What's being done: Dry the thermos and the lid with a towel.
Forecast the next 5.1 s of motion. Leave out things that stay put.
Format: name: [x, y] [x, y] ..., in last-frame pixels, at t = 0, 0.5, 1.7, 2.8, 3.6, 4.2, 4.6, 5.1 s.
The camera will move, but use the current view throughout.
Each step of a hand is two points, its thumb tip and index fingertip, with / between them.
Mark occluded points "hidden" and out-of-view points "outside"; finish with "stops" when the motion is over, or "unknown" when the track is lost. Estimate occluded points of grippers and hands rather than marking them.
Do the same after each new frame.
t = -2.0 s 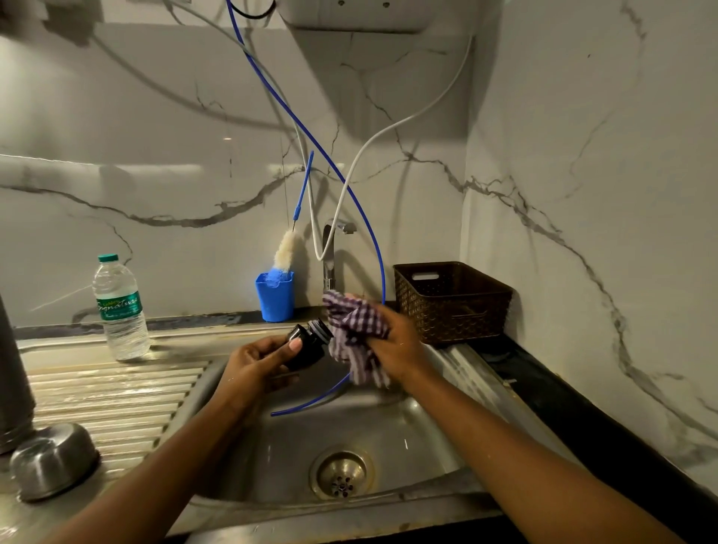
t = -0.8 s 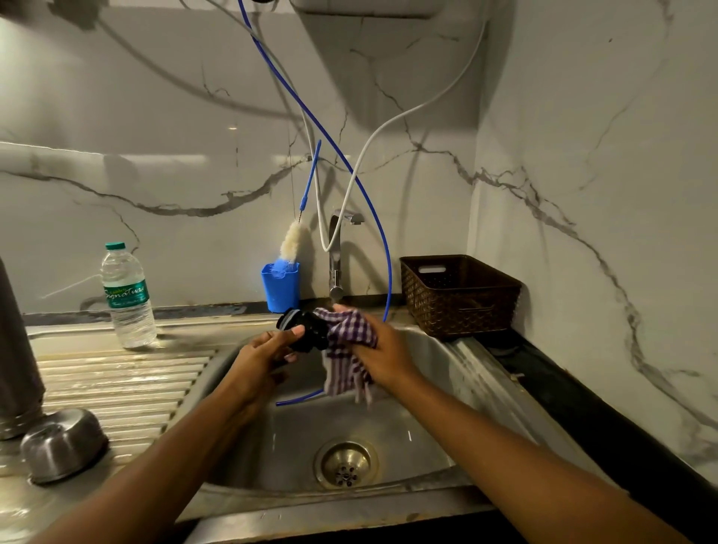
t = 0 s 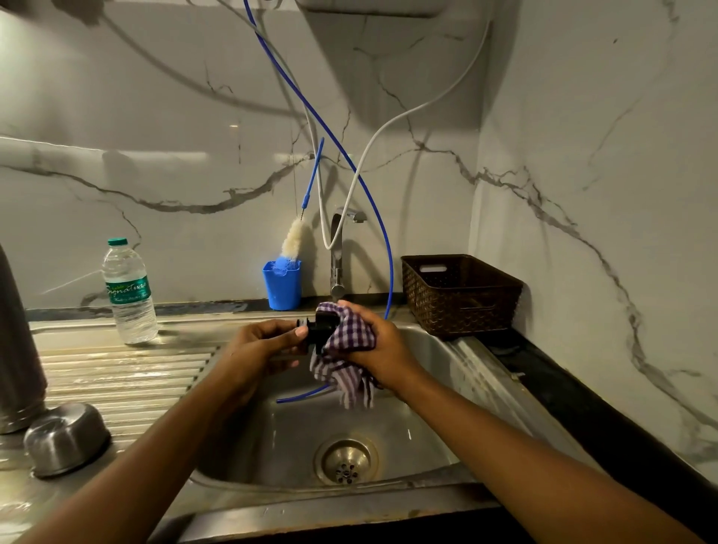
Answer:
purple checkered towel: [344, 349] [338, 350] [353, 349] [359, 342] [342, 357] [359, 365] [369, 367] [368, 386]
black thermos stopper: [317, 333] [317, 336] [320, 340] [322, 336] [312, 332] [322, 333] [321, 336] [319, 365]
left hand: [312, 327]/[308, 327] [312, 331]/[317, 338] [306, 339]/[315, 334] [305, 326]/[315, 336] [293, 328]/[302, 328] [304, 330]/[311, 322] [303, 333]/[313, 324] [316, 362]/[325, 327]
right hand: [332, 349]/[338, 300] [319, 359]/[326, 302] [342, 336]/[346, 310] [348, 329]/[351, 305] [343, 356]/[332, 304] [341, 338]/[345, 315] [343, 342]/[340, 319] [340, 361]/[330, 343]

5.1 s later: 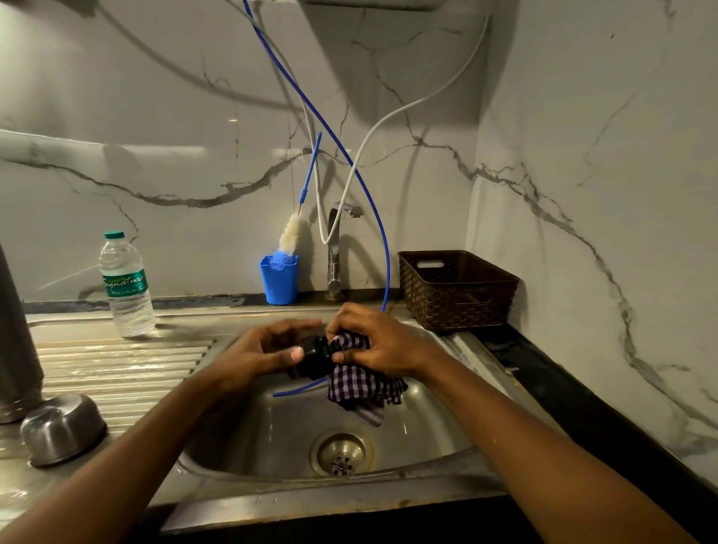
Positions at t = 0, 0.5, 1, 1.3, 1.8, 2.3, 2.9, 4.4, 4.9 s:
purple checkered towel: [362, 378] [390, 367] [383, 365] [385, 340] [396, 347] [351, 374] [362, 346] [286, 398] [330, 354]
black thermos stopper: [313, 357] [293, 372] [297, 367] [298, 346] [293, 350] [300, 348] [295, 328] outside outside
steel thermos cup lid: [62, 428] [62, 428] [62, 428] [62, 428] [62, 428] [62, 428] [62, 428] [62, 428] [193, 334]
left hand: [310, 353]/[320, 320] [313, 371]/[310, 351] [308, 368]/[297, 347] [287, 379]/[312, 345] [304, 363]/[306, 309] [317, 356]/[298, 312] [306, 335]/[295, 302] [56, 457]/[106, 369] [200, 362]/[192, 315]
right hand: [334, 354]/[325, 336] [358, 346]/[353, 324] [356, 336]/[357, 317] [387, 293]/[387, 288] [386, 303]/[399, 307] [324, 331]/[335, 316] [362, 295]/[362, 302] [279, 346]/[275, 351] [327, 304]/[325, 315]

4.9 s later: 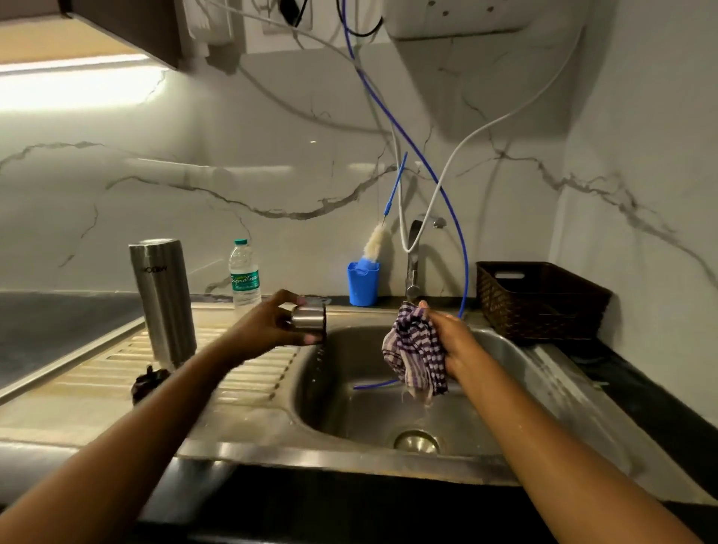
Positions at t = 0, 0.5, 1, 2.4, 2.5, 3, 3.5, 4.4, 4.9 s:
purple checkered towel: [414, 350] [441, 333] [421, 345] [424, 337] [414, 331] [418, 328] [428, 343] [402, 319] [425, 349]
steel thermos cup lid: [309, 321] [397, 329] [387, 319] [396, 328] [391, 329] [393, 329] [400, 329] [368, 315] [387, 337]
left hand: [313, 343]/[306, 306] [407, 350]/[390, 324] [396, 337]/[385, 315] [400, 346]/[394, 315] [394, 322]/[392, 325] [398, 336]/[392, 321] [406, 345]/[393, 310] [373, 320]/[365, 320] [391, 340]/[385, 328]
right hand: [413, 305]/[410, 315] [424, 296]/[437, 290] [414, 331]/[397, 312] [408, 328]/[413, 318] [400, 336]/[404, 319] [403, 332]/[410, 319] [413, 323]/[417, 317] [397, 343]/[405, 284] [411, 328]/[410, 323]

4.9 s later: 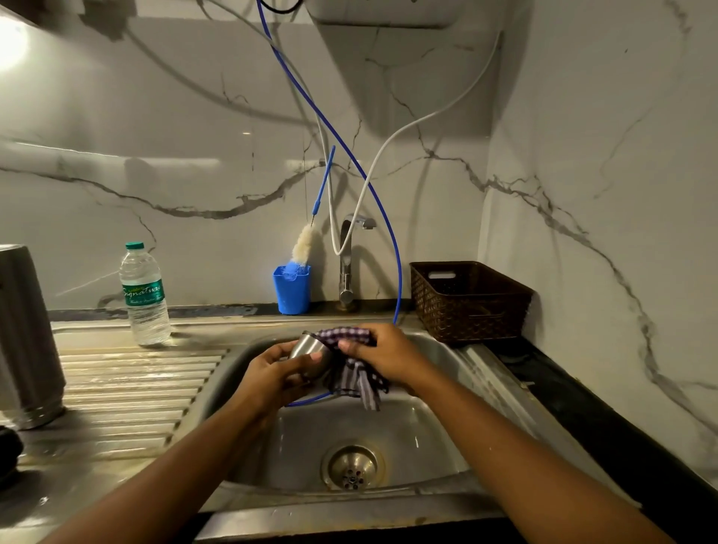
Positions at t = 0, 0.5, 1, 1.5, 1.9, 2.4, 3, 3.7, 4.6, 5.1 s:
purple checkered towel: [355, 365] [333, 359] [324, 335] [331, 340] [325, 345] [324, 351] [342, 375] [329, 359] [347, 380] [348, 386]
steel thermos cup lid: [311, 354] [305, 343] [302, 334] [314, 343] [311, 348] [312, 353] [326, 343] [313, 358] [328, 351] [327, 355]
left hand: [316, 358]/[310, 343] [311, 340]/[302, 325] [308, 331]/[312, 338] [316, 339]/[328, 332] [309, 348]/[325, 341] [310, 352]/[324, 347] [317, 342]/[323, 343] [311, 346]/[323, 341] [310, 357]/[324, 344] [317, 362]/[327, 354]
right hand: [338, 342]/[339, 336] [314, 334]/[324, 315] [312, 361]/[330, 295] [313, 368]/[329, 299] [318, 377]/[319, 307] [307, 385]/[320, 311] [312, 371]/[326, 326] [313, 386]/[323, 322] [317, 376]/[331, 335] [318, 387]/[327, 343]

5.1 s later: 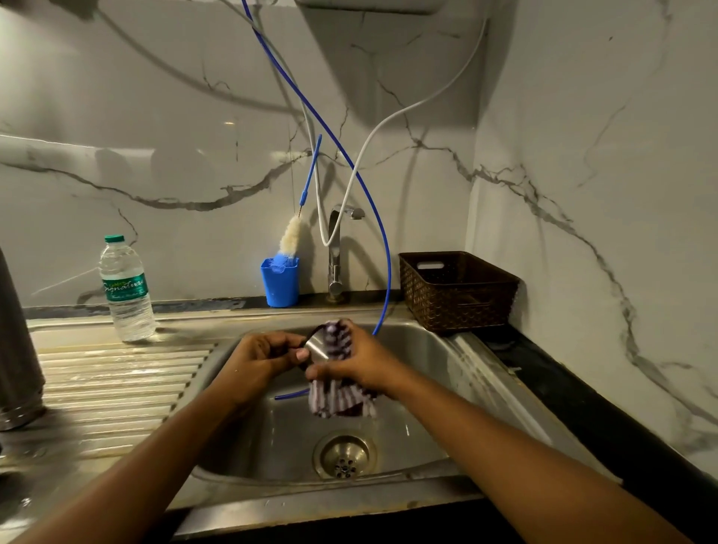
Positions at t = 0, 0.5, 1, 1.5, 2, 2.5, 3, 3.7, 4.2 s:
purple checkered towel: [339, 376] [317, 354] [313, 338] [310, 325] [330, 346] [329, 351] [310, 353] [315, 360] [309, 366]
steel thermos cup lid: [317, 345] [304, 352] [299, 342] [292, 332] [301, 333] [304, 333] [283, 332] [290, 338] [287, 344]
left hand: [307, 353]/[317, 345] [308, 350]/[314, 345] [293, 339]/[305, 338] [288, 331]/[303, 324] [289, 336]/[308, 327] [305, 351]/[308, 322] [278, 336]/[298, 320] [281, 321]/[300, 326] [285, 316]/[300, 338]
right hand: [308, 378]/[317, 334] [303, 382]/[313, 314] [295, 361]/[309, 297] [304, 353]/[309, 291] [313, 353]/[318, 300] [331, 354]/[317, 333] [324, 366]/[299, 327] [322, 368]/[299, 339] [318, 377]/[294, 349]

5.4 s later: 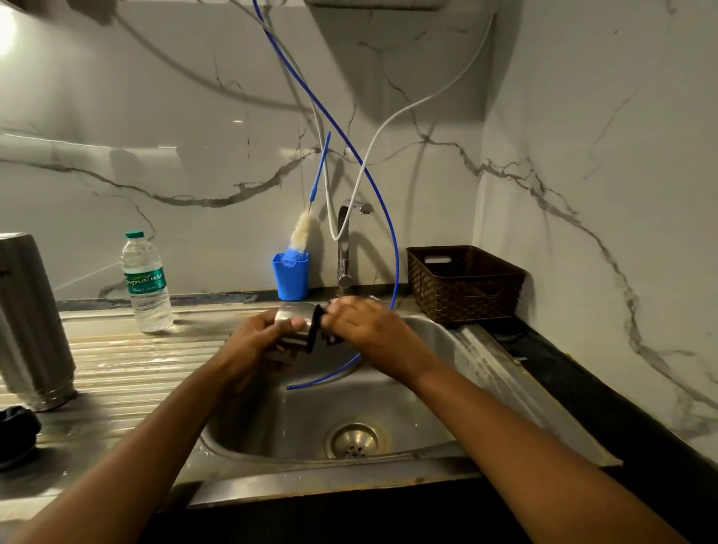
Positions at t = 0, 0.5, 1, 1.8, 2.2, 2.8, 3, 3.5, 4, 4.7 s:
purple checkered towel: [331, 334] [346, 333] [329, 336] [353, 329] [365, 333] [297, 347] [273, 358] [264, 386] [267, 384] [387, 326]
steel thermos cup lid: [297, 325] [303, 327] [300, 334] [304, 334] [297, 328] [176, 377] [116, 413] [106, 437] stops
steel thermos body: [31, 321] [31, 321] [31, 321] [31, 321] [31, 321] [31, 321] [31, 321] [31, 321] [24, 319] [278, 294]
left hand: [305, 325]/[305, 321] [316, 345]/[305, 312] [321, 344]/[309, 322] [312, 328]/[310, 322] [308, 327]/[298, 314] [195, 388]/[183, 356] [121, 419]/[123, 386] [113, 402]/[102, 365] [56, 298]/outside [282, 286]/[248, 277]
right hand: [343, 334]/[318, 317] [347, 328]/[331, 300] [337, 348]/[314, 321] [355, 328]/[335, 295] [357, 327]/[344, 297] [294, 324]/[301, 311] [276, 332]/[273, 327] [266, 354]/[258, 345] [267, 352]/[260, 344] [382, 315]/[383, 307]

